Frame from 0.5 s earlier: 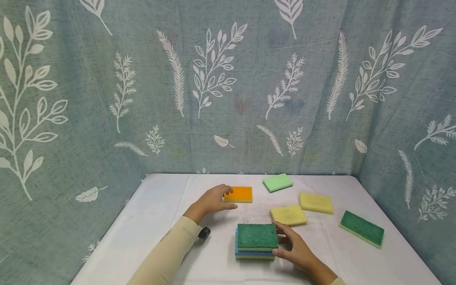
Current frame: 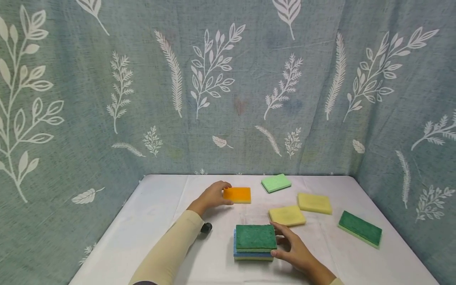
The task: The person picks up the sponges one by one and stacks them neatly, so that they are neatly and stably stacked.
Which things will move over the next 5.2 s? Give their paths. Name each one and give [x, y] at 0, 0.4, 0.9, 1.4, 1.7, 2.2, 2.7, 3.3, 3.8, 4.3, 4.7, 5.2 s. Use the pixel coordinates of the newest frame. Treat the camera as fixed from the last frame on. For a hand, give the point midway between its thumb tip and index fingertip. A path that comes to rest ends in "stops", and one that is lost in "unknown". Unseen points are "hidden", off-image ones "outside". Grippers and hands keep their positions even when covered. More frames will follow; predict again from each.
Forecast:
orange sponge: [237, 195] [237, 195] [239, 195] [240, 198] [240, 202] [239, 205] [240, 206] [243, 209] [246, 215] [250, 222] [254, 226] [256, 231]
left hand: [224, 195] [224, 195] [225, 196] [226, 199] [225, 203] [224, 207] [225, 209] [228, 212] [231, 218] [235, 224] [237, 229] [240, 234]

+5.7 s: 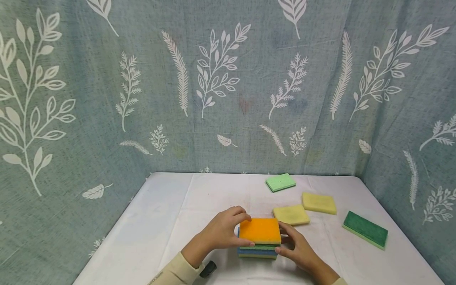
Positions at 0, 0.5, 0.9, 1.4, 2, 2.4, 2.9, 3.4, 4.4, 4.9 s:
left hand: [244, 232] [244, 236] [243, 235] [243, 231] [238, 226] [237, 225] unknown
right hand: [265, 231] [265, 231] [265, 231] [267, 231] [280, 218] [285, 211] [284, 213] [286, 215] [285, 212] [282, 211]

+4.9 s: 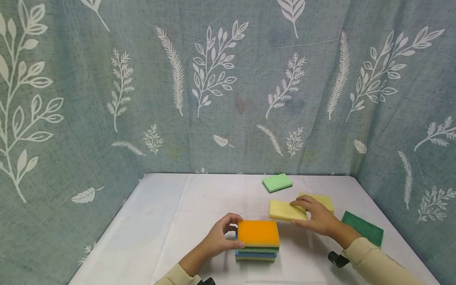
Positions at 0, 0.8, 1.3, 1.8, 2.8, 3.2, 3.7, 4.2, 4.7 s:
yellow sponge: [288, 211] [280, 212] [274, 219] [268, 224] [261, 227] stops
right hand: [281, 212] [274, 214] [268, 221] [263, 225] [255, 229] stops

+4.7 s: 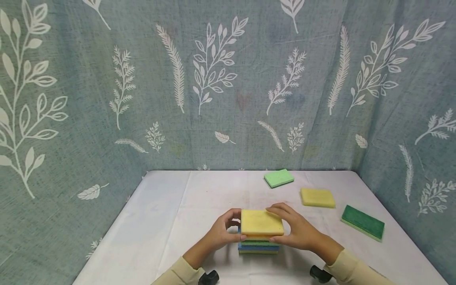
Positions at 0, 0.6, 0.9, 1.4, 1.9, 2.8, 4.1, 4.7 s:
right hand: [259, 224] [271, 218] [276, 212] [285, 207] [292, 205] [303, 198] [309, 198] [309, 200]

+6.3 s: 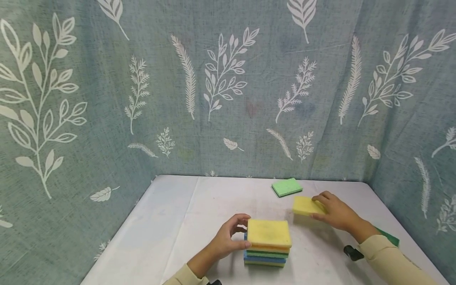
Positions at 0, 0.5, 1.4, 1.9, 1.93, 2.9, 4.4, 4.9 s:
yellow sponge: [309, 207] [306, 203] [302, 202] [296, 203] [296, 203] [282, 215] [271, 227] [271, 227]
right hand: [301, 207] [299, 204] [294, 202] [289, 204] [288, 205] [275, 216] [263, 227] [262, 228]

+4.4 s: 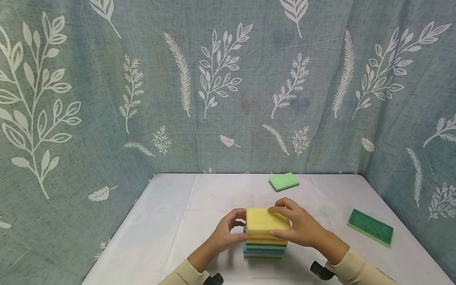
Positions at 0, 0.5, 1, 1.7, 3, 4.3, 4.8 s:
right hand: [261, 222] [260, 222] [261, 224] [263, 224] [273, 223] [324, 220] [340, 224]

